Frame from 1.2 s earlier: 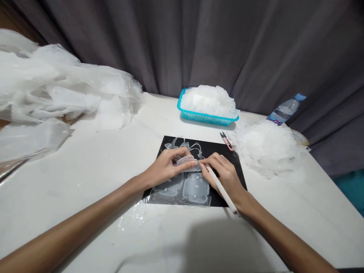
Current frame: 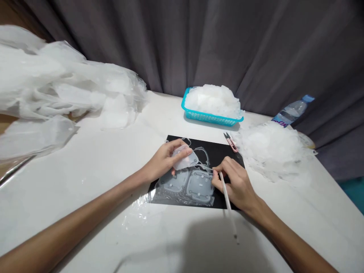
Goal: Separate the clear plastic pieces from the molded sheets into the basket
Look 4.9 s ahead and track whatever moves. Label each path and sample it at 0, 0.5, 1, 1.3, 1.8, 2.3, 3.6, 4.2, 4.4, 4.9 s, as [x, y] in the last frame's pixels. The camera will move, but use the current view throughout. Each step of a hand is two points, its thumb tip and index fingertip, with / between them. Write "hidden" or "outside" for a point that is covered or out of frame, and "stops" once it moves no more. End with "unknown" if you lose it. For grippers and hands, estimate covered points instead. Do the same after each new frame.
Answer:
white craft knife: [228, 203] [239, 202] [226, 206] [219, 190] [220, 186] [221, 185] [224, 180] [223, 186] [221, 187] [217, 187]
clear molded plastic sheet: [188, 180] [187, 179] [187, 178] [189, 182] [190, 184] [193, 184] [201, 180] [200, 184] stops
clear plastic piece: [185, 158] [186, 152] [184, 146] [186, 150] [190, 154] [188, 157] [189, 167] stops
left hand: [194, 150]/[188, 154] [198, 160]/[191, 153] [191, 148]/[181, 149] [196, 150]/[187, 152] [197, 155]/[191, 155] [197, 157]/[190, 155] [195, 177]/[190, 165] [202, 168]/[195, 165] [202, 167]/[196, 162] [203, 172]/[194, 160]
right hand: [217, 169]/[216, 178] [219, 171]/[213, 166] [219, 169]/[209, 165] [206, 167]/[213, 162] [201, 170]/[201, 166] [205, 166]/[201, 163] [212, 165]/[209, 162] [206, 172]/[205, 171] stops

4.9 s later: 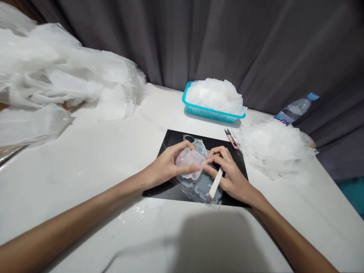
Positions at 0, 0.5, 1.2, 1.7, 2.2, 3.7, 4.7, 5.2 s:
white craft knife: [216, 183] [231, 158] [220, 187] [253, 106] [220, 97] [225, 173] [222, 178] [219, 185]
clear molded plastic sheet: [199, 180] [211, 160] [214, 151] [207, 163] [205, 174] [201, 175] [200, 171] [200, 171]
clear plastic piece: [190, 162] [185, 175] [189, 168] [258, 95] [221, 85] hidden hidden hidden
left hand: [203, 167]/[194, 155] [198, 183]/[196, 171] [199, 175]/[197, 158] [191, 171]/[192, 170] [183, 192]/[185, 195] [183, 156]/[183, 147] [192, 186]/[200, 162] [191, 190]/[199, 161]
right hand: [205, 168]/[204, 168] [227, 148]/[228, 147] [203, 169]/[205, 176] [258, 91]/[256, 96] [223, 89]/[221, 89] [199, 175]/[200, 175] [198, 178]/[198, 179] [197, 180]/[193, 178]

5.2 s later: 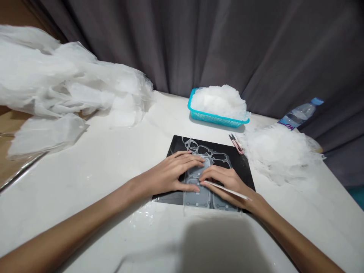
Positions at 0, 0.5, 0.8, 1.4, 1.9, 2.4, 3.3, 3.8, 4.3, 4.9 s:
white craft knife: [226, 190] [223, 200] [230, 204] [254, 165] [228, 184] [233, 175] [227, 189] [233, 181] [238, 187] [234, 193]
clear molded plastic sheet: [207, 176] [207, 176] [207, 176] [208, 180] [206, 184] [209, 179] [207, 180] [210, 178] [208, 175] [209, 172]
clear plastic piece: [198, 168] [198, 168] [197, 167] [199, 160] [193, 164] [189, 156] [190, 164] [186, 180] [190, 176] [193, 176]
left hand: [198, 195]/[206, 166] [199, 194]/[207, 163] [199, 192]/[205, 155] [204, 162]/[201, 163] [205, 168]/[200, 164] [195, 145]/[189, 149] [199, 170]/[193, 163] [194, 189]/[188, 179] [197, 182]/[191, 178] [200, 178]/[196, 177]
right hand: [205, 184]/[200, 183] [204, 185]/[198, 181] [206, 180]/[196, 174] [224, 152]/[214, 146] [208, 167]/[204, 167] [220, 157]/[217, 153] [205, 171]/[204, 172] [218, 159]/[217, 163] [217, 164]/[215, 168] [206, 175]/[205, 178]

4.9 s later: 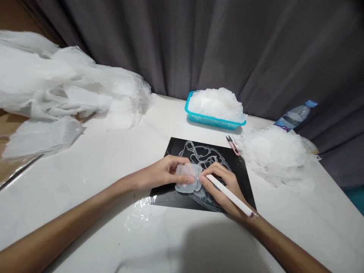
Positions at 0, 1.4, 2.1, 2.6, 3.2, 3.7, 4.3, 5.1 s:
white craft knife: [230, 195] [228, 100] [239, 167] [237, 187] [233, 192] [233, 202] [233, 200] [234, 205]
clear molded plastic sheet: [206, 174] [202, 178] [198, 169] [194, 161] stops
clear plastic piece: [188, 178] [221, 88] hidden hidden hidden hidden hidden hidden
left hand: [196, 181]/[193, 180] [193, 189]/[192, 175] [184, 172]/[185, 164] [184, 172]/[190, 170] [199, 190]/[207, 187] [194, 191]/[205, 188] [193, 194]/[207, 187] [189, 193]/[208, 187]
right hand: [202, 177]/[201, 181] [227, 82]/[226, 89] [216, 155]/[210, 150] [214, 184]/[211, 185] [213, 188]/[212, 188] stops

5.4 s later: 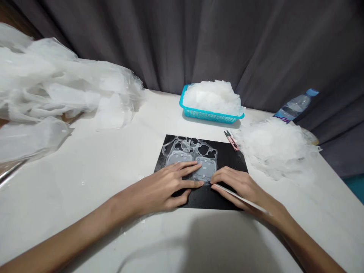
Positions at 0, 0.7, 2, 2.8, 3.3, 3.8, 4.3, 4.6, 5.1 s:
white craft knife: [241, 199] [234, 202] [235, 219] [242, 180] [269, 183] [216, 182] [218, 183] [218, 185] [219, 198]
clear plastic piece: [206, 168] [206, 168] [206, 168] [205, 162] [206, 168] [203, 170] [200, 173] [200, 175] [198, 178]
left hand: [187, 192]/[206, 184] [188, 193]/[206, 185] [188, 193]/[205, 185] [202, 173]/[194, 162] [203, 169]/[200, 173] [205, 169]/[200, 162] [205, 169]/[203, 174] [205, 168]/[203, 174] [207, 177]/[207, 178]
right hand: [214, 188]/[211, 188] [210, 186]/[207, 188] [210, 190]/[205, 189] [214, 171]/[210, 166] [248, 156]/[226, 169] [209, 171]/[210, 165] [207, 172]/[211, 173] [211, 174]/[212, 176] [215, 177]/[212, 180]

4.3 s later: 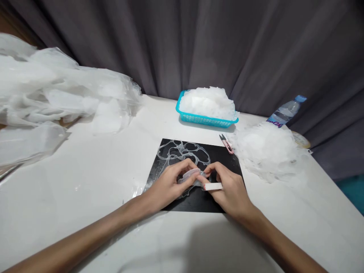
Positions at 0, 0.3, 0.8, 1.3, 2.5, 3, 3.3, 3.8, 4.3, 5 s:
white craft knife: [213, 187] [213, 189] [213, 201] [216, 190] [203, 194] [206, 187] [204, 188] [220, 174] [202, 195] [232, 160]
clear molded plastic sheet: [183, 159] [184, 159] [184, 160] [184, 172] [183, 179] [184, 176] [185, 177] [202, 166] [191, 156] [212, 159]
clear plastic piece: [193, 177] [193, 178] [191, 180] [179, 160] [184, 164] [184, 168] [184, 170] [182, 172] [183, 176] [180, 188]
left hand: [200, 173]/[198, 178] [200, 172]/[198, 178] [202, 180]/[202, 182] [180, 150]/[171, 158] [192, 158]/[189, 165] [196, 173]/[186, 168] [195, 175]/[185, 170] [191, 180]/[185, 172] [197, 173]/[188, 176] [193, 196]/[187, 183]
right hand: [202, 176]/[206, 177] [206, 178]/[207, 180] [210, 180]/[207, 184] [219, 176]/[217, 182] [197, 177]/[199, 177] [199, 178]/[198, 172] [202, 179]/[199, 174] [214, 170]/[208, 167] [200, 177]/[194, 172] [222, 154]/[222, 155]

